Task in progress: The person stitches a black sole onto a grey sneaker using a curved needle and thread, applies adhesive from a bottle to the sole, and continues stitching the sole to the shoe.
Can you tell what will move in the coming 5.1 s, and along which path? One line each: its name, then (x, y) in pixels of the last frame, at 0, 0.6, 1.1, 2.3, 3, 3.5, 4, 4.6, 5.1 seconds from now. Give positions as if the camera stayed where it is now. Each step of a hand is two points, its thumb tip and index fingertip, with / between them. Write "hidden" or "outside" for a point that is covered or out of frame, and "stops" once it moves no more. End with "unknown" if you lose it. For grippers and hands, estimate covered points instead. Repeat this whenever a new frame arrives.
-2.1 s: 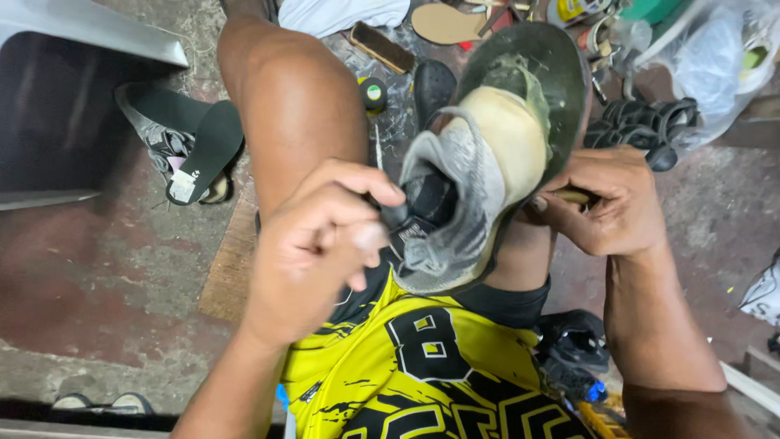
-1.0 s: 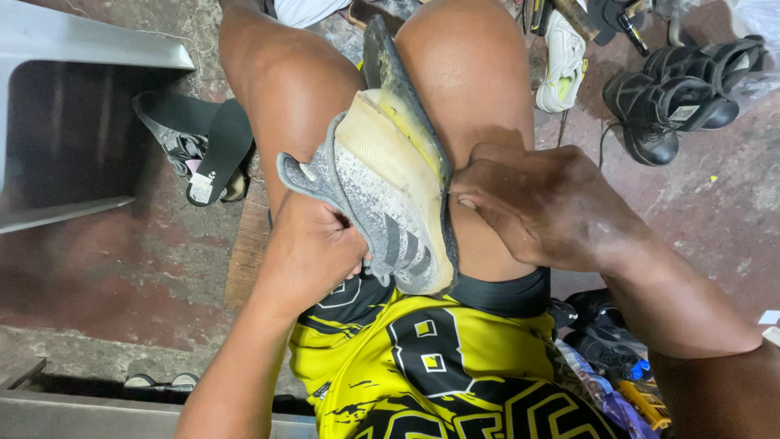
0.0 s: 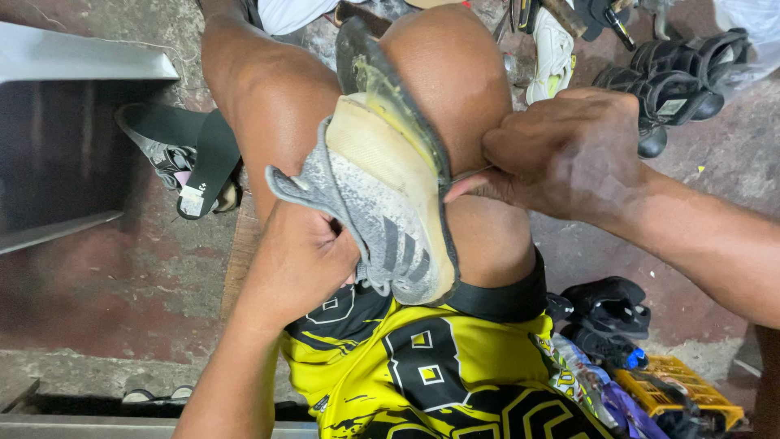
grey sneaker with black sole: (384, 185) (381, 180) (380, 157) (322, 178) (334, 181) (333, 182) (335, 164) (358, 157) (353, 156)
wooden-handled stitching awl: hidden (522, 145) hidden hidden (448, 237) (433, 212) (498, 206) hidden hidden
black stitching thread: (448, 184) (475, 164) (492, 202) (365, 239) (348, 226) (350, 217) (428, 224) (455, 238) (490, 175)
left hand: (362, 218)/(380, 189) (333, 209)/(340, 208) (485, 210)/(480, 192) (293, 245)/(281, 212) (305, 232)/(292, 194) (309, 223)/(298, 190) (362, 225)/(368, 186) (457, 263)/(440, 162) (468, 245)/(451, 146)
right hand: (457, 199)/(517, 181) (507, 162)/(566, 146) (497, 202)/(564, 187) (405, 234)/(400, 215) (432, 232)/(424, 212) (413, 223)/(421, 212) (505, 257)/(490, 250) (481, 180)/(484, 182) (567, 176)/(564, 135)

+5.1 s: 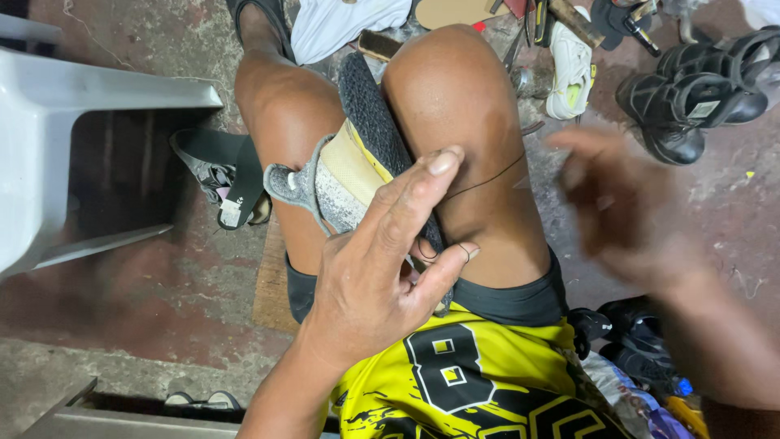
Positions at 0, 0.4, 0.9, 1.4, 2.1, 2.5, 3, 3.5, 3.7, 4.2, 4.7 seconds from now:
grey sneaker with black sole: (353, 171) (349, 156) (389, 201) (385, 197) (379, 200) (375, 197) (381, 205) (381, 204) (385, 205) (365, 185) (388, 197)
wooden-handled stitching awl: hidden hidden (478, 209) (471, 202) (464, 208) (463, 210) (486, 228) (487, 214) (467, 225) (409, 259) hidden
black stitching thread: (481, 183) (486, 173) (468, 191) (317, 223) (280, 236) (494, 153) (489, 177) (494, 162) (475, 200) (464, 142) (464, 142)
left hand: (468, 251)/(439, 158) (453, 277)/(424, 198) (345, 233)/(337, 222) (319, 233)/(295, 265) (245, 236)/(212, 283) (327, 237)/(320, 220) (356, 245)/(360, 236) (352, 227)/(338, 249) (352, 240)/(360, 211) (375, 233)/(367, 223) (348, 237)/(342, 250)
right hand: (573, 182)/(568, 141) (479, 252)/(464, 204) (422, 247)/(450, 171) (416, 230)/(436, 163) (412, 230)/(430, 165) (410, 234)/(427, 159) (456, 282)/(453, 182) (452, 228)/(470, 215) (521, 184)/(513, 201) (378, 228)/(406, 228) (433, 181)/(445, 194)

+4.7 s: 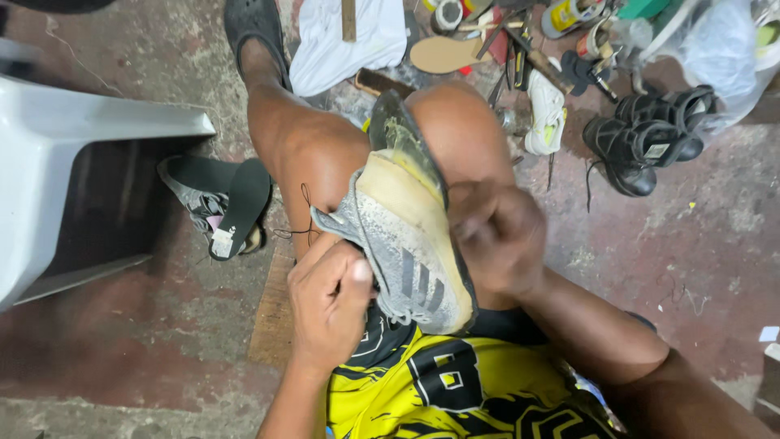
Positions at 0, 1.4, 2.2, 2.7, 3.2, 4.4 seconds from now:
grey sneaker with black sole: (408, 226) (416, 331) (410, 290) (387, 228) (353, 188) (333, 231)
wooden-handled stitching awl: hidden hidden hidden (444, 235) hidden (485, 146)
left hand: (369, 263)/(360, 276) (339, 413)/(356, 387) (345, 328)/(292, 257) (366, 216)/(366, 210) (344, 201)/(352, 166) (286, 77)/(295, 79)
right hand: (452, 212)/(461, 224) (462, 365)/(419, 268) (430, 275)/(401, 231) (403, 253)/(401, 190) (492, 182)/(480, 149) (478, 134)/(472, 128)

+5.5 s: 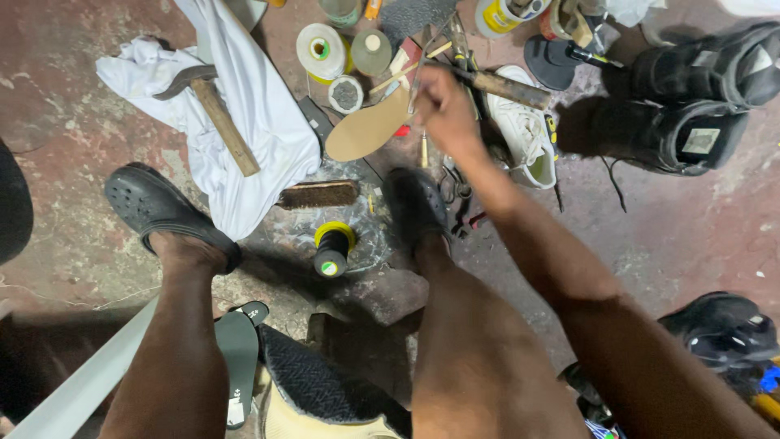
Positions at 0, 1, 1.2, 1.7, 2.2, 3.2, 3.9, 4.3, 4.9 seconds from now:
grey sneaker with black sole: (329, 400) (313, 392) (321, 412) outside outside outside outside stops
translucent glue squeeze bottle: hidden hidden (570, 92) outside outside outside outside outside outside
left hand: (146, 233)/(167, 193) (260, 370)/(276, 348) (287, 429)/(308, 414) outside outside outside outside outside outside

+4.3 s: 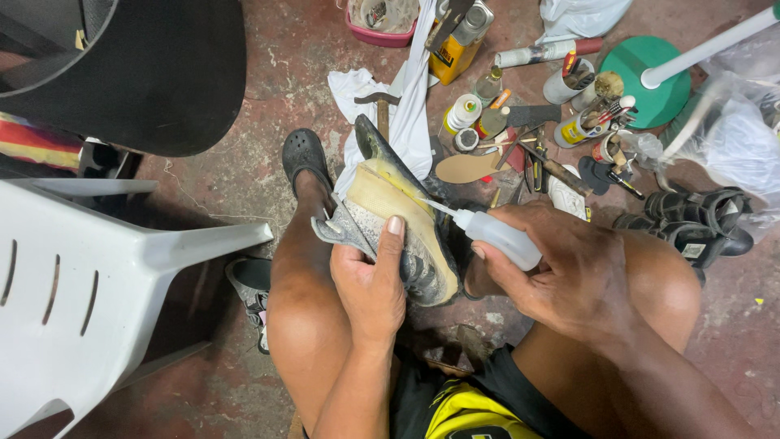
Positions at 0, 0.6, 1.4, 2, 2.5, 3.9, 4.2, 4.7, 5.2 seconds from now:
grey sneaker with black sole: (396, 219) (392, 226) (394, 232) (390, 221) (388, 199) (425, 228) (431, 246) (424, 263) (425, 262)
translucent glue squeeze bottle: (500, 237) (499, 240) (517, 235) (614, 125) (483, 179) hidden hidden hidden hidden
left hand: (394, 220)/(394, 211) (385, 218)/(388, 206) (376, 214)/(383, 196) (376, 221)/(369, 199) (381, 198)/(372, 183) (395, 222)/(413, 201) (400, 232)/(425, 203) (396, 250)/(413, 196) (396, 248)/(414, 203)
right hand: (481, 251)/(497, 214) (483, 252)/(497, 218) (496, 243)/(517, 211) (606, 140)/(609, 125) (480, 185)/(485, 173) (515, 163)/(477, 126) (470, 213)/(429, 163) (460, 258)/(418, 179) (450, 243)/(415, 186)

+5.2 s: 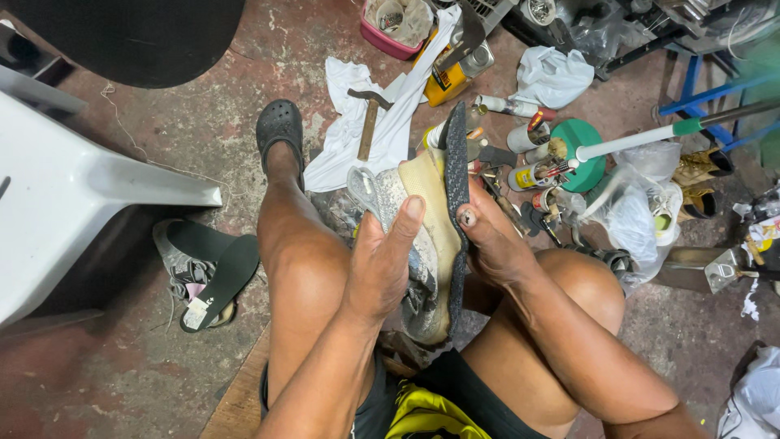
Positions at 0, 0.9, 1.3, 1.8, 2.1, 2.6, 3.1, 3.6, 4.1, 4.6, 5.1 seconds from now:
grey sneaker with black sole: (427, 229) (418, 219) (417, 219) (416, 220) (418, 219) (417, 219) (416, 219) (418, 217) (408, 221) (419, 221) (413, 224)
left hand: (416, 202)/(433, 171) (434, 200)/(435, 180) (432, 199)/(433, 175) (434, 200)/(438, 182) (435, 200)/(439, 184) (435, 199)/(436, 182) (424, 193)/(424, 170) (431, 195)/(431, 173) (418, 190)/(417, 173) (423, 198)/(425, 171) (411, 186)/(412, 162)
right hand: (465, 211)/(424, 165) (457, 200)/(424, 160) (451, 225)/(418, 161) (446, 225)/(419, 163) (447, 223)/(419, 164) (446, 223)/(418, 163) (449, 216)/(412, 164) (447, 211)/(413, 159) (443, 198)/(423, 167) (457, 194)/(419, 167) (446, 195)/(414, 172)

